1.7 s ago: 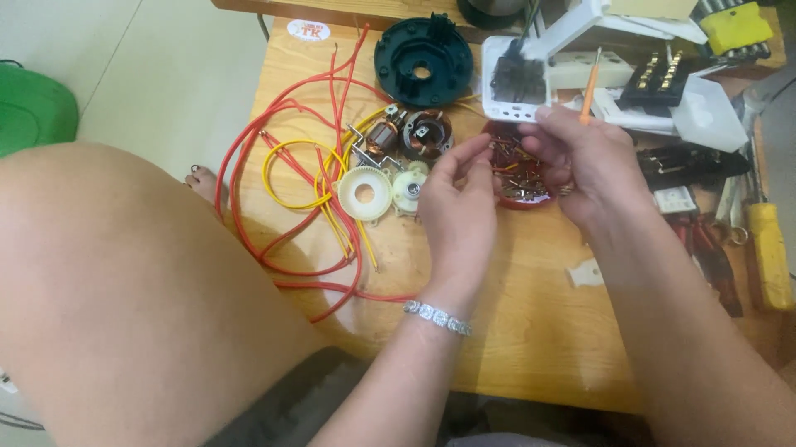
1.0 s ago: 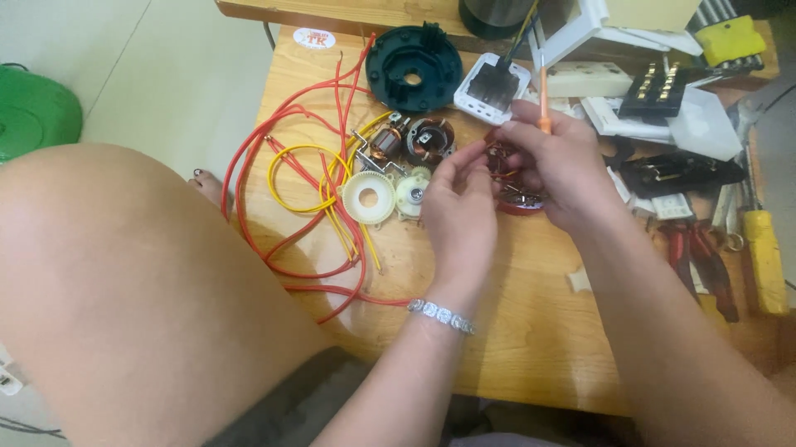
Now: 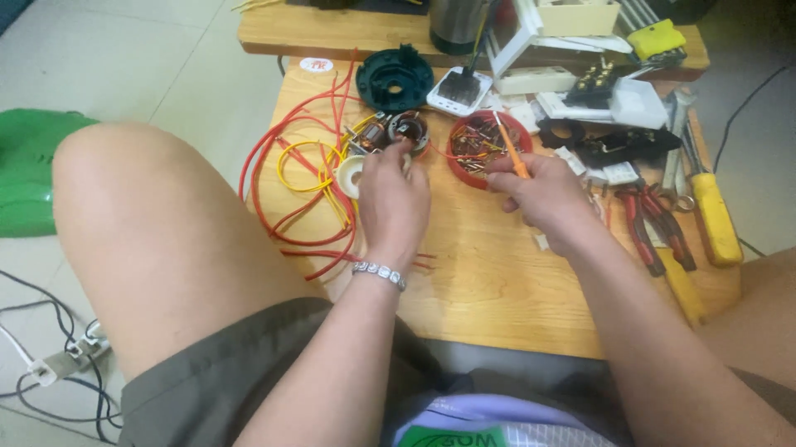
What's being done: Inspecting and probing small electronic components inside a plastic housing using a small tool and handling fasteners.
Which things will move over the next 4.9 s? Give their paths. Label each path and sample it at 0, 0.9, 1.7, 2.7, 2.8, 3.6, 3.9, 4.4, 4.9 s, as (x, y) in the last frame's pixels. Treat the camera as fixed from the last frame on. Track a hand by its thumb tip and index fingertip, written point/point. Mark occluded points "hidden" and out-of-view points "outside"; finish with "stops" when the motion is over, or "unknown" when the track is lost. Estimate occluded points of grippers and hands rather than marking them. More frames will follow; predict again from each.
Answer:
orange-handled small screwdriver: (514, 153) (557, 142) (645, 165) (652, 157) (638, 156) (607, 204) (622, 201) (667, 163) (608, 164)
short red wire: (463, 156) (528, 143) (615, 155) hidden hidden hidden hidden hidden hidden
short blue wire: hidden hidden (589, 243) (589, 243) (589, 243) (589, 243) (632, 255) (623, 266) (623, 266)
short yellow-green wire: hidden hidden (635, 258) (635, 258) (635, 258) (635, 258) (619, 217) (643, 256) (643, 256)
small white plastic cover piece: (544, 242) (544, 242) (544, 242) (564, 245) (560, 243) (553, 250) (557, 250) (557, 256) (545, 255)
bunch of small white plastic inserts: hidden hidden (556, 193) (557, 205) (549, 205) (567, 204) (564, 198) (563, 212) (546, 219)
left hand: (412, 167)/(410, 147) (502, 172)/(502, 164) (515, 187)/(509, 183) (569, 258)/(572, 219) (562, 259)/(564, 218) (550, 225)/(555, 199) (553, 235)/(564, 196) (554, 241)/(557, 220) (509, 201)/(501, 185)
right hand: (492, 179)/(494, 169) (522, 153)/(519, 159) (601, 184)/(603, 187) (631, 184)/(632, 171) (628, 179)/(627, 167) (579, 236)/(596, 214) (627, 233)/(630, 216) (633, 196)/(666, 208) (591, 189)/(602, 184)

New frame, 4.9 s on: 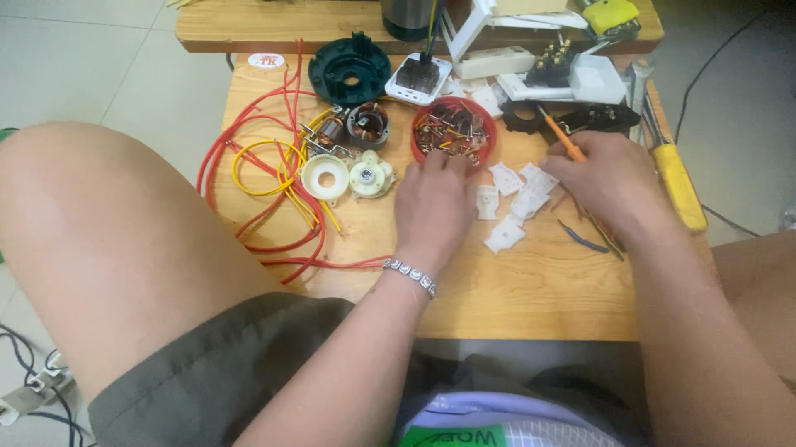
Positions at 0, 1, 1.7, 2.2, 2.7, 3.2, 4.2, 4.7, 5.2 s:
orange-handled small screwdriver: (565, 139) (477, 95) (490, 88) (477, 103) (457, 92) (454, 94) (504, 94) (507, 133) (490, 125)
white wall socket with black back and wires: (418, 78) (418, 78) (417, 50) (412, 53) (408, 58) (409, 60) (413, 62) (418, 72) (423, 71)
red round dish of screws: (454, 135) (453, 172) stops
left hand: (470, 181)/(462, 166) (431, 129)/(425, 121) (422, 99)/(418, 74) (420, 101)/(413, 73) (417, 103)/(411, 75) (418, 103)/(414, 76) (421, 101)/(418, 77) (439, 102)/(430, 87) (439, 106)/(433, 91)
right hand: (549, 165)/(561, 160) (485, 124)/(469, 103) (499, 117)/(489, 90) (496, 129)/(480, 105) (469, 119)/(459, 90) (451, 114)/(447, 107) (490, 123)/(500, 110) (490, 151)/(509, 149) (480, 150)/(479, 154)

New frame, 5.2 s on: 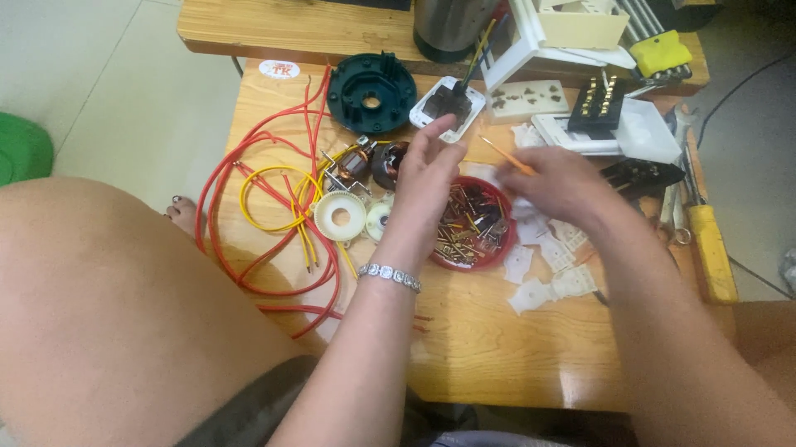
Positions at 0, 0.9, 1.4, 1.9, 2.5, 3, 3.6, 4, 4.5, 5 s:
orange-handled small screwdriver: (514, 161) (523, 155) (563, 186) (596, 191) (643, 309) (657, 285) (633, 354) (617, 349) (617, 332) (603, 304)
white wall socket with black back and wires: (448, 107) (445, 109) (440, 115) (445, 127) (455, 133) stops
bunch of small white plastic inserts: (547, 248) (550, 289) (550, 289) (550, 289) (550, 289) (550, 289) (574, 286) (565, 264) (568, 270) (572, 281)
white rectangular switch plate: (573, 135) (573, 135) (573, 135) (564, 150) (584, 162) stops
left hand: (461, 146)/(452, 120) (464, 147)/(453, 120) (463, 162)/(452, 126) (455, 182)/(457, 145) (425, 238)/(402, 239) (452, 272)/(425, 271) (531, 319)/(534, 286) (375, 229)/(373, 191) (388, 235)/(359, 196) (409, 283)/(394, 234)
right hand: (500, 192)/(497, 190) (527, 184)/(524, 144) (561, 203)/(567, 164) (539, 175)/(549, 177) (595, 261)/(590, 239) (595, 251)/(602, 238) (570, 240)/(578, 231) (531, 321)/(552, 340) (532, 295)/(532, 293) (521, 278)/(523, 279)

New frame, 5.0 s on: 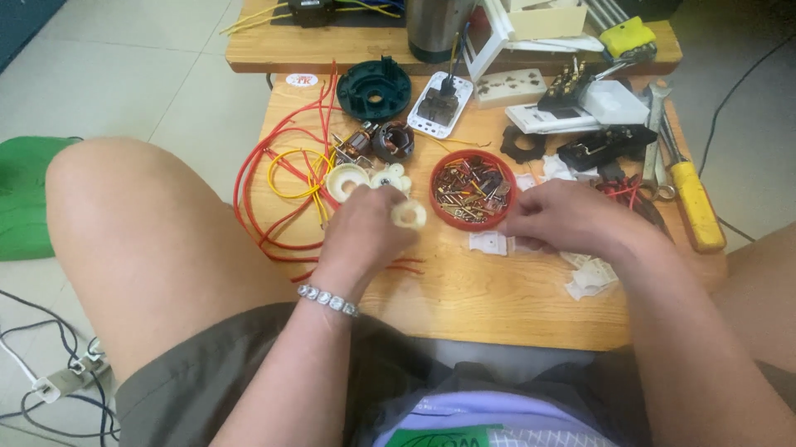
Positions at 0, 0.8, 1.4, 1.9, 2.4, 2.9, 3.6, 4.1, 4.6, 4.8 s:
orange-handled small screwdriver: (548, 186) (554, 180) (570, 194) (585, 206) stops
cream plastic gear carrier disc: (389, 181) (389, 181) (394, 189) (397, 186) (391, 184) (385, 164) (441, 191) (359, 178) (366, 175) (377, 180)
flat cream plastic ring: (408, 215) (416, 235) stops
left hand: (414, 238)/(401, 203) (383, 204)/(383, 183) (395, 209)/(377, 178) (394, 193)/(375, 167) (404, 194)/(386, 175) (388, 162)/(387, 160) (430, 186)/(425, 185) (360, 172)/(356, 171) (367, 173)/(366, 164) (378, 178)/(378, 171)
right hand: (510, 228)/(516, 234) (543, 225)/(567, 237) (486, 211)/(517, 235) (509, 205)/(511, 233) (517, 205)/(514, 228) (513, 171)/(521, 198) (455, 184)/(448, 175) (416, 220)/(411, 212) (552, 166)/(553, 159) (553, 173)/(557, 167)

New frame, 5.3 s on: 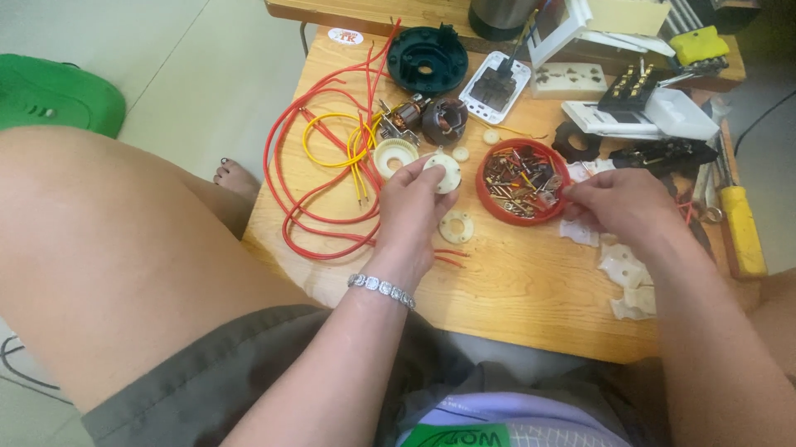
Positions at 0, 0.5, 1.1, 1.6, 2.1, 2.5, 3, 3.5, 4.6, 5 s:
red round dish of screws: (524, 181) (521, 183) (508, 185) stops
cream plastic gear carrier disc: (440, 174) (445, 173) (445, 168) (390, 171) (394, 159) (417, 160) (456, 177) (468, 181) (465, 178) (381, 133)
left hand: (435, 169)/(434, 159) (440, 167)/(439, 159) (437, 164)/(437, 156) (384, 165)/(375, 161) (381, 153)/(374, 148) (407, 154)/(400, 149) (452, 171)/(447, 162) (460, 168)/(457, 162) (457, 166)/(465, 162) (363, 132)/(364, 128)
right hand: (573, 193)/(572, 203) (555, 196)/(560, 180) (557, 194)/(571, 190) (451, 182)/(447, 175) (435, 180)/(436, 181) (462, 167)/(464, 170) (495, 157)/(497, 162) (490, 165)/(495, 172) (482, 159)/(485, 164) (453, 186)/(448, 182)

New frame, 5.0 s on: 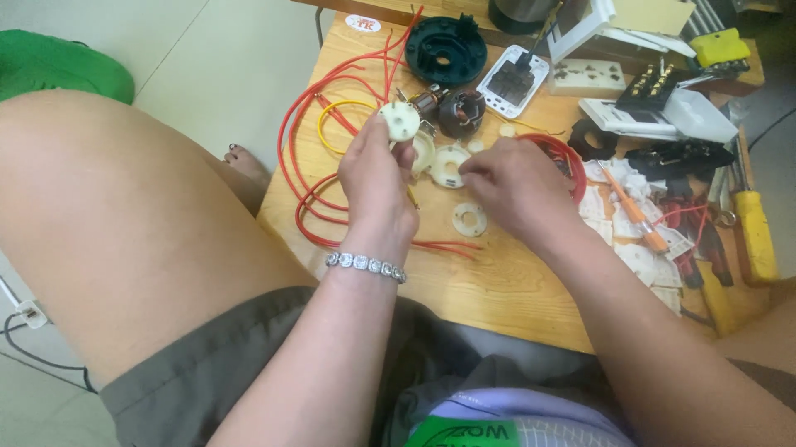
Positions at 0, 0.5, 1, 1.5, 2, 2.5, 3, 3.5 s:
cream plastic gear carrier disc: (398, 122) (414, 126) (441, 147) (481, 166) (491, 169) (493, 169) (466, 150) (414, 126)
small metal pin: hidden hidden (479, 151) (500, 165) (503, 171) (503, 165) hidden hidden
left hand: (381, 120)/(381, 116) (403, 129)/(394, 120) (439, 156)/(429, 128) (487, 176)/(478, 142) (489, 180)/(485, 144) (492, 178)/(490, 144) (467, 157)/(449, 131) (421, 135)/(401, 112)
right hand: (470, 179)/(464, 175) (458, 189)/(462, 184) (488, 159)/(485, 149) (511, 172)/(513, 148) (513, 180)/(519, 155) (513, 183)/(514, 169) (500, 158)/(506, 133) (457, 190)/(457, 184)

